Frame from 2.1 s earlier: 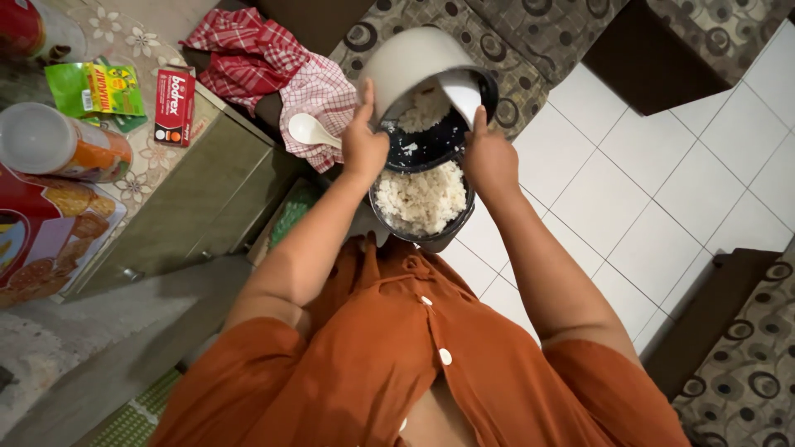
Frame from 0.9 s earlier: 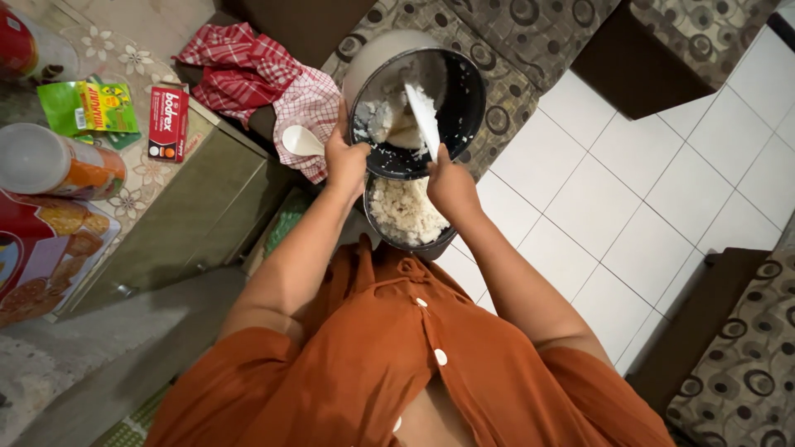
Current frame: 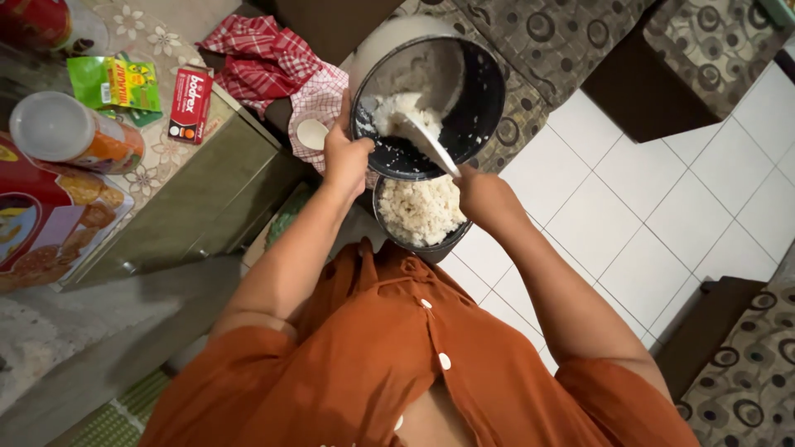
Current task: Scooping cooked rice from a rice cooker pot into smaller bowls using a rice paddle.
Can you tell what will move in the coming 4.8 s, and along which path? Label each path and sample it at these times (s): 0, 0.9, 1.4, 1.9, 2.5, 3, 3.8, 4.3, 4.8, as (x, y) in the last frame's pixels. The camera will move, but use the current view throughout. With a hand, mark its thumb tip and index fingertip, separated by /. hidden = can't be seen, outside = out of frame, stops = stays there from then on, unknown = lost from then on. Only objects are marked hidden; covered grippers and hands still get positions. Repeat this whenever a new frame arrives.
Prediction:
silver rice cooker pot with black interior: (426, 99) (540, 156) (658, 248) (665, 210) (647, 95) (586, 51) (514, 100) (503, 106) (505, 107)
white slotted rice paddle: (426, 140) (543, 184) (670, 263) (664, 226) (641, 110) (614, 48) (520, 106) stops
left hand: (373, 146)/(353, 92) (473, 175)/(468, 124) (603, 254)/(600, 209) (615, 214)/(609, 175) (606, 106)/(588, 73) (561, 83)/(535, 61) (496, 117)/(473, 108) (482, 127)/(474, 120) (485, 130)/(477, 121)
right hand: (459, 183)/(458, 172) (591, 238)/(584, 223) (694, 310)/(686, 308) (699, 268)/(692, 264) (680, 138)/(674, 141) (652, 61)/(650, 65) (550, 96)/(549, 100) (538, 105)/(539, 107) (543, 102)/(543, 105)

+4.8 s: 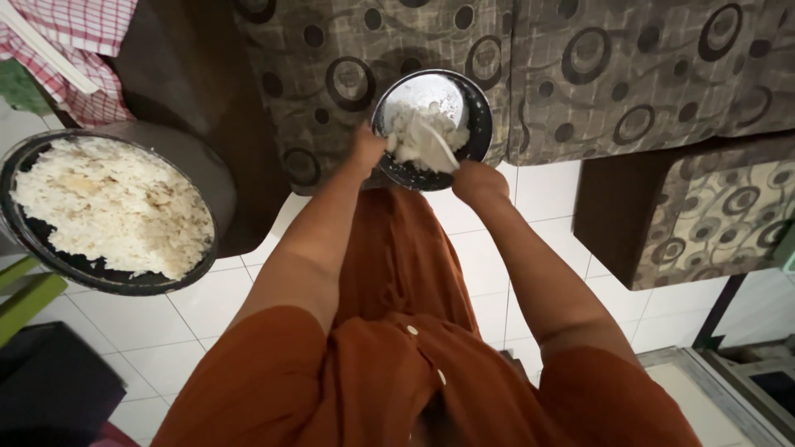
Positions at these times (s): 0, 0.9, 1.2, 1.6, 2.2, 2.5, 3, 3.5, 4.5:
silver rice cooker pot with black interior: (431, 129) (429, 126) (434, 125) (440, 124) (437, 114) (442, 118) (443, 127) (447, 133) (448, 136)
white slotted rice paddle: (436, 144) (428, 144) (419, 142) (438, 134) (462, 121) (465, 113) (462, 119) (473, 124) (460, 144)
left hand: (383, 136)/(386, 116) (383, 143)/(385, 124) (389, 145)/(386, 126) (390, 144)/(382, 118) (411, 160)/(410, 149) (396, 142)/(382, 131) (397, 144)/(400, 139) (405, 158)/(405, 137) (408, 158)/(405, 134)
right hand: (456, 175)/(459, 174) (454, 169)/(457, 168) (440, 169)/(448, 168) (462, 165)/(468, 164) (486, 157)/(491, 151) (467, 151)/(476, 149) (459, 158)/(468, 157) (469, 165)/(476, 164) (462, 152)/(454, 173)

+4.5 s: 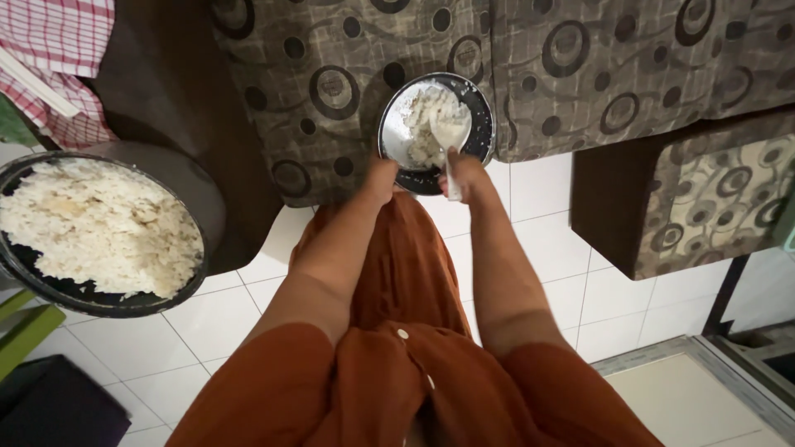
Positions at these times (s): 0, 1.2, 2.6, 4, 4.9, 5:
silver rice cooker pot with black interior: (436, 133) (437, 134) (436, 143) (195, 236) outside outside
white slotted rice paddle: (448, 139) (445, 135) (443, 171) (273, 260) outside outside
left hand: (398, 158)/(393, 134) (399, 161)/(387, 136) (398, 167)/(380, 140) (187, 326)/(15, 288) outside outside
right hand: (451, 148)/(444, 169) (448, 154)/(441, 177) (448, 175)/(444, 199) (386, 333)/(355, 268) (109, 361)/(87, 325) (86, 375)/(36, 329)

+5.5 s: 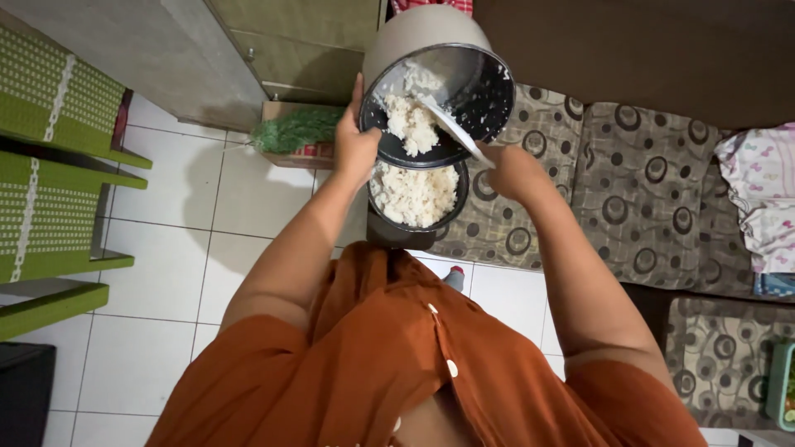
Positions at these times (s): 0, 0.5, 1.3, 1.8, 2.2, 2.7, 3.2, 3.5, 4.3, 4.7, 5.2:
silver rice cooker pot with black interior: (436, 89) (455, 111) (436, 88) (421, 87) (418, 87) (419, 88) (434, 105) (421, 94) (412, 62) (491, 56) (517, 126)
white slotted rice paddle: (452, 129) (449, 139) (449, 191) (439, 196) (421, 196) (439, 159) (427, 156) (444, 200) (455, 197) (491, 206) (617, 202)
left hand: (380, 132)/(364, 74) (392, 136)/(398, 86) (374, 127)/(370, 75) (359, 128)/(348, 75) (354, 129)/(343, 75) (355, 132)/(343, 80) (364, 141)/(364, 94) (356, 135)/(348, 85) (367, 109)/(349, 66) (457, 94)/(453, 58) (513, 144)/(502, 137)
right hand: (492, 173)/(477, 140) (483, 178)/(466, 148) (492, 240)/(476, 208) (463, 241)/(461, 221) (450, 232)/(447, 214) (474, 214)/(466, 183) (467, 196)/(455, 167) (487, 243)/(472, 212) (465, 237)/(464, 234) (509, 242)/(502, 246) (626, 244)/(607, 234)

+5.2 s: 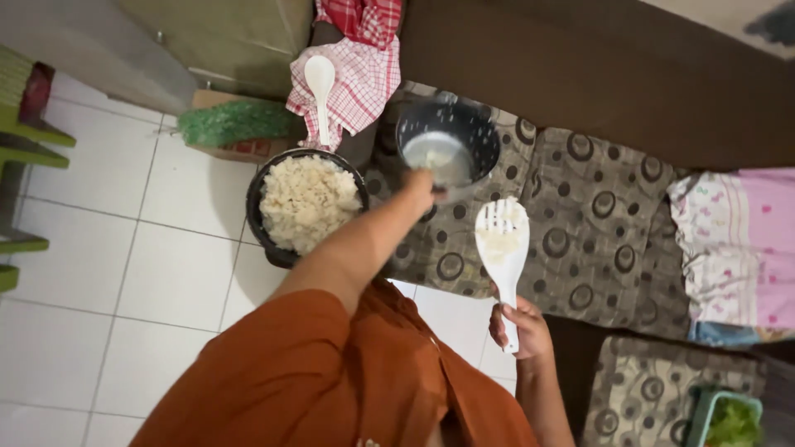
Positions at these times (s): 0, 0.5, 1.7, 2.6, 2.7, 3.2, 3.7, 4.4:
silver rice cooker pot with black interior: (447, 149) (411, 180) (397, 182) stops
white slotted rice paddle: (503, 258) (520, 257) (329, 219) (294, 220) (283, 218) (280, 215) (288, 210) (269, 207)
left hand: (429, 171)/(423, 161) (412, 215)/(399, 212) (239, 220)/(226, 197) (252, 225)/(249, 192) (251, 225)/(248, 189) (249, 224)/(244, 186) (241, 226)/(239, 183) (243, 225)/(241, 183)
right hand: (504, 307)/(490, 292) (525, 298)/(511, 287) (322, 251)/(335, 249) (288, 263)/(306, 264) (284, 256)/(303, 261) (287, 248)/(307, 256) (295, 241)/(316, 250) (280, 239)/(304, 249)

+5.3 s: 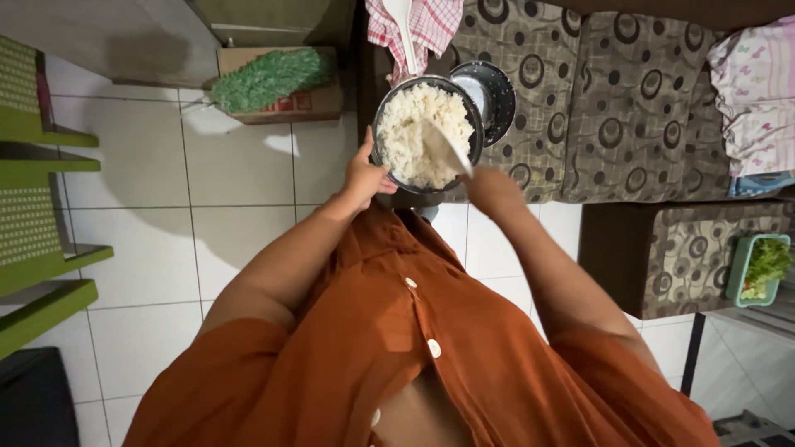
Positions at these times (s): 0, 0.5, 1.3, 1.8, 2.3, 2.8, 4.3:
white slotted rice paddle: (447, 149) (444, 149) (451, 137) (456, 129) (474, 120) (528, 92) (424, 147)
left hand: (388, 169)/(370, 130) (386, 170)/(370, 130) (393, 166)/(373, 131) (396, 159)/(378, 136) (398, 173)/(374, 155) (407, 187)/(380, 171) (452, 205)/(447, 196)
right hand: (459, 179)/(466, 190) (463, 172)/(473, 182) (467, 170)/(473, 173) (482, 153)/(484, 155) (501, 142)/(509, 141) (532, 114)/(535, 130) (436, 46)/(435, 54)

